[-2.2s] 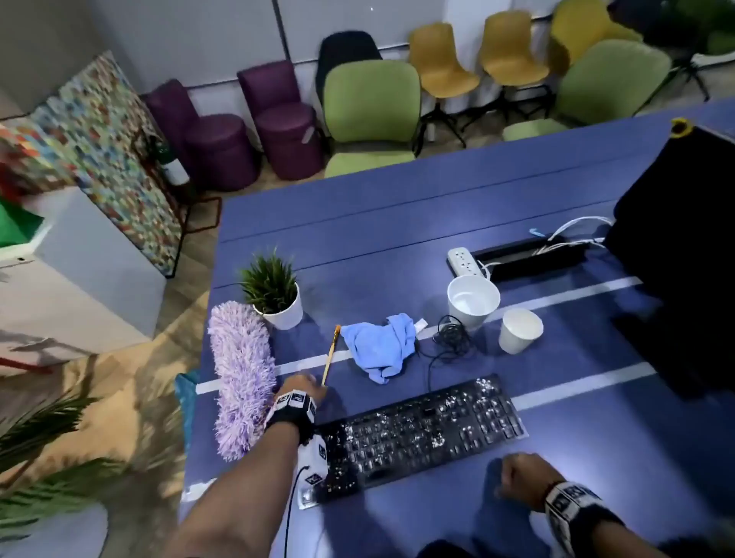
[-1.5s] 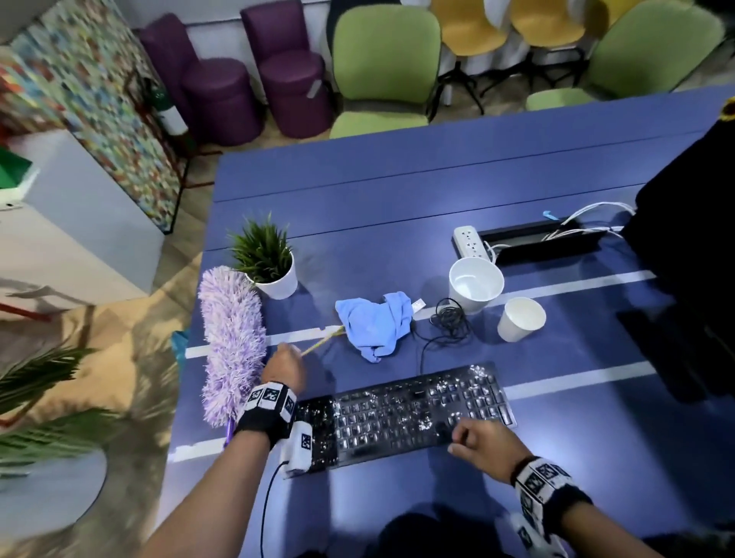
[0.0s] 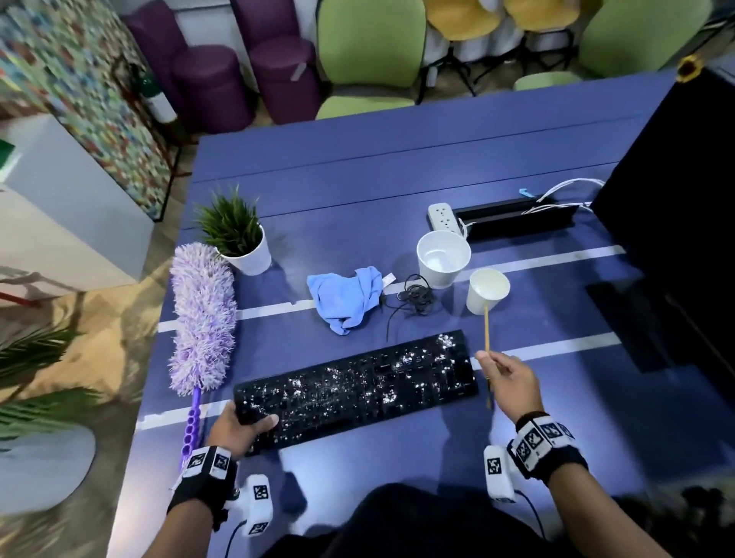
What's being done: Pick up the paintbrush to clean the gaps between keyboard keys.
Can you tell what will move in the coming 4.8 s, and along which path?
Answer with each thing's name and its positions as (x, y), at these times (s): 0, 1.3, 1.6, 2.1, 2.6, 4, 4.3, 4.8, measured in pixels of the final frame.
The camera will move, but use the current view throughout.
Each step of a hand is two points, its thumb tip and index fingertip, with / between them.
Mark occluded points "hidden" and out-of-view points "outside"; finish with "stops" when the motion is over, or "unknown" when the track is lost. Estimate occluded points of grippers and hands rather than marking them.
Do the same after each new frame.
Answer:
wooden paintbrush: (487, 351) (437, 369) (445, 353) (434, 373) (444, 370) (449, 379) (445, 380) (442, 376)
black keyboard: (356, 390) (341, 369) stops
left hand: (280, 419)/(255, 410) (260, 393)/(233, 375) (259, 400)/(235, 379) stops
right hand: (479, 354)/(475, 361) (416, 361)/(417, 364) (425, 344)/(427, 347) (416, 370)/(417, 373) (426, 367)/(427, 371) (432, 379)/(435, 386) (430, 378)/(434, 386) (426, 373)/(426, 382)

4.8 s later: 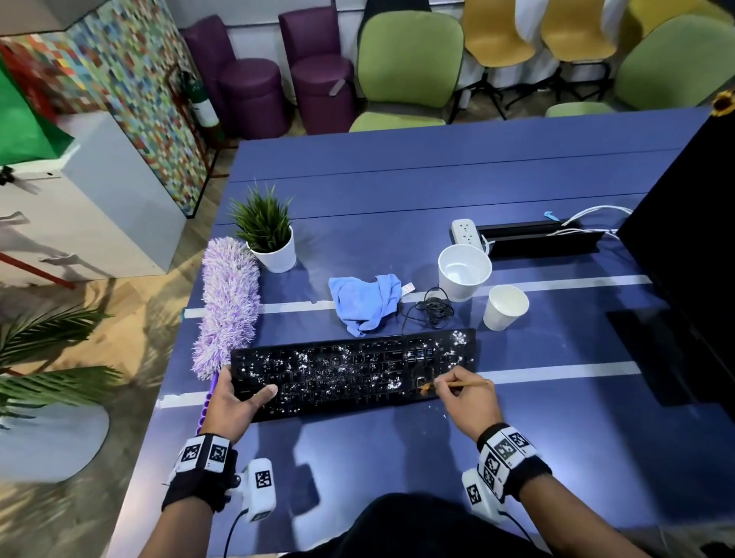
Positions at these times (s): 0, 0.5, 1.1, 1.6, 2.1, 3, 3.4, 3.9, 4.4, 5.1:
wooden paintbrush: (455, 384) (460, 379) (444, 379) (434, 390) (441, 357) (438, 384) (443, 384) (445, 383) (439, 389) (447, 369)
right hand: (439, 380)/(438, 388) (442, 376)/(445, 387) (426, 374)/(428, 381) (415, 391)/(418, 400) (421, 351)/(421, 352) (418, 383)/(422, 390) (426, 382)/(430, 391) (427, 379)/(427, 386) (419, 384)/(421, 391) (428, 363)/(430, 372)

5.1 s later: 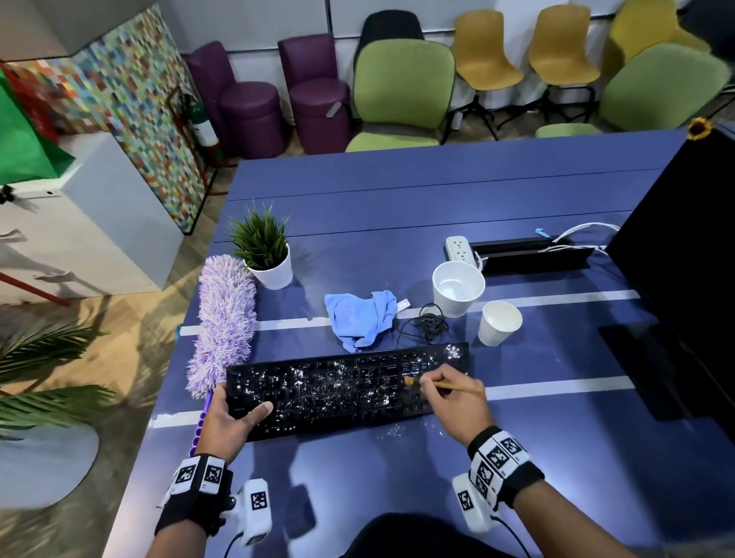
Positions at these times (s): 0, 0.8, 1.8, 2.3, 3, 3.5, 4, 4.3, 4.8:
wooden paintbrush: (442, 385) (455, 364) (461, 364) (448, 357) (469, 349) (461, 360) (464, 356) (448, 372) (438, 365)
right hand: (423, 380)/(426, 389) (438, 354)/(443, 371) (442, 357)/(445, 367) (428, 349)/(432, 363) (450, 340)/(452, 355) (444, 352)/(445, 364) (446, 349)/(448, 360) (430, 367)/(433, 379) (420, 362)/(423, 371)

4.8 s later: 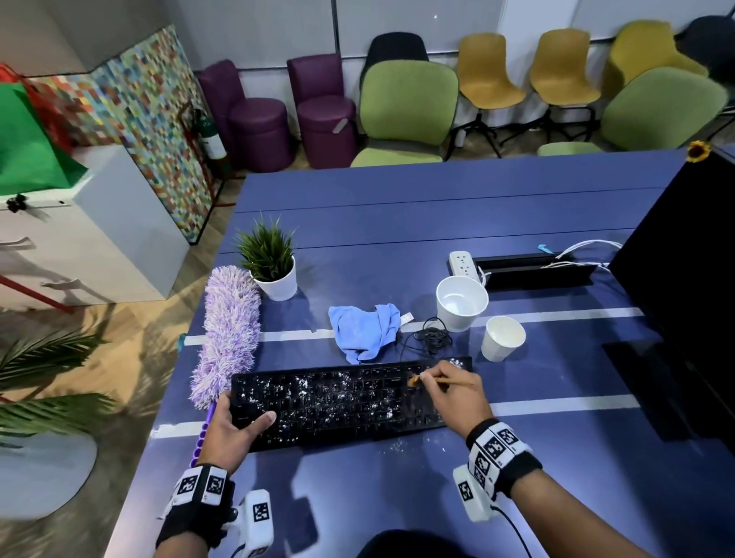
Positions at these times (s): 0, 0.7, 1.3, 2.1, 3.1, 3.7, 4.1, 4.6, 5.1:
wooden paintbrush: (441, 380) (438, 405) (454, 401) (459, 399) (495, 359) (463, 365) (468, 379) (460, 376) (460, 381)
black keyboard: (351, 403) (351, 404) (350, 404) (350, 402) (350, 402) (327, 416) (327, 425) stops
left hand: (273, 417)/(254, 394) (273, 418)/(254, 395) (273, 417)/(253, 396) (274, 414)/(256, 393) (275, 414)/(250, 394) (242, 405)/(223, 387) (238, 419)/(218, 403) stops
right hand: (423, 376)/(426, 386) (419, 401)/(421, 412) (434, 393)/(435, 401) (442, 399)/(442, 408) (475, 356)/(471, 353) (447, 365)/(446, 372) (458, 380)/(458, 389) (445, 378)/(442, 385) (454, 379)/(458, 397)

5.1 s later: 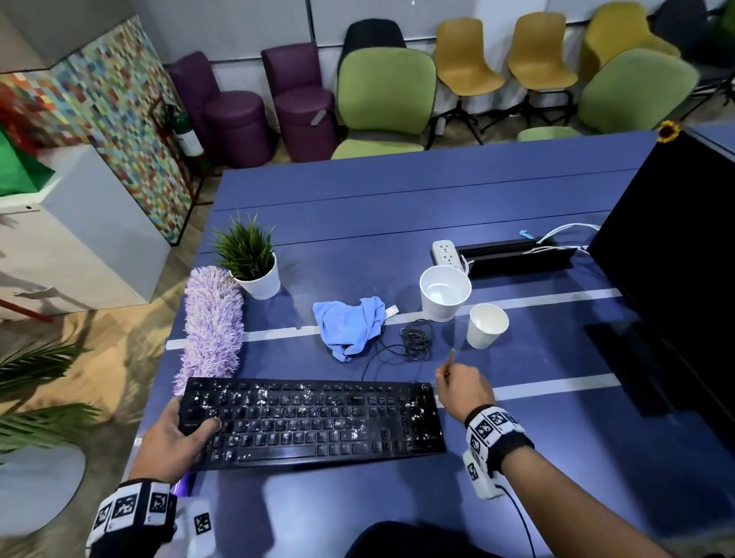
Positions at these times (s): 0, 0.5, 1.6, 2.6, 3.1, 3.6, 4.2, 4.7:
right hand: (440, 369)/(445, 386) (423, 365)/(423, 378) (432, 370)/(432, 384) (426, 377)/(435, 393) (425, 379)/(430, 391) (427, 374)/(430, 384) (443, 378)/(448, 392) (432, 378)/(437, 392)

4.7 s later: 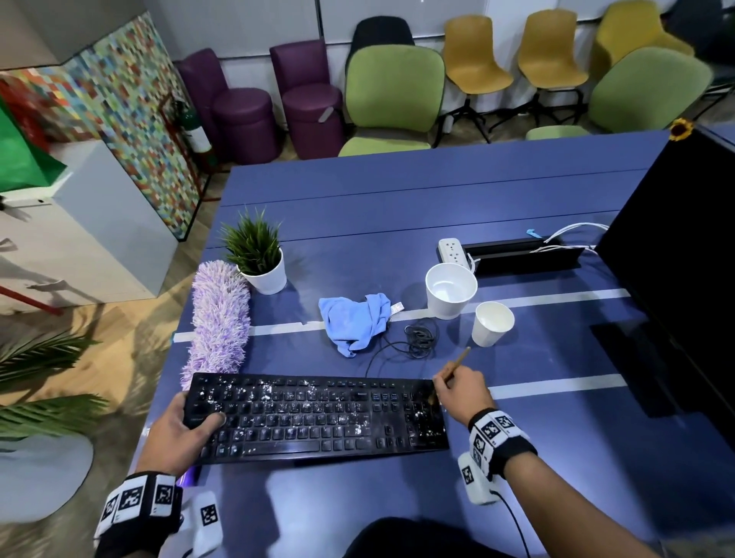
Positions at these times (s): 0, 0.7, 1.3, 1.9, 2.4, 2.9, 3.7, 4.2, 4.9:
wooden paintbrush: (449, 374) (444, 388) (443, 385) (446, 380) (460, 372) (462, 385) (431, 386) (451, 375) (446, 382)
left hand: (221, 418)/(210, 400) (221, 418)/(208, 402) (226, 415)/(209, 397) (227, 414)/(205, 400) (214, 416)/(195, 399) (218, 420)/(193, 402) (223, 411)/(199, 396) (224, 409)/(201, 393) (226, 405)/(205, 390)
right hand: (436, 374)/(441, 388) (431, 394)/(442, 407) (430, 386)/(437, 400) (433, 386)/(436, 397) (442, 374)/(443, 382) (446, 387)/(449, 400) (413, 388)/(419, 401) (434, 375)/(441, 389) (436, 385)/(448, 398)

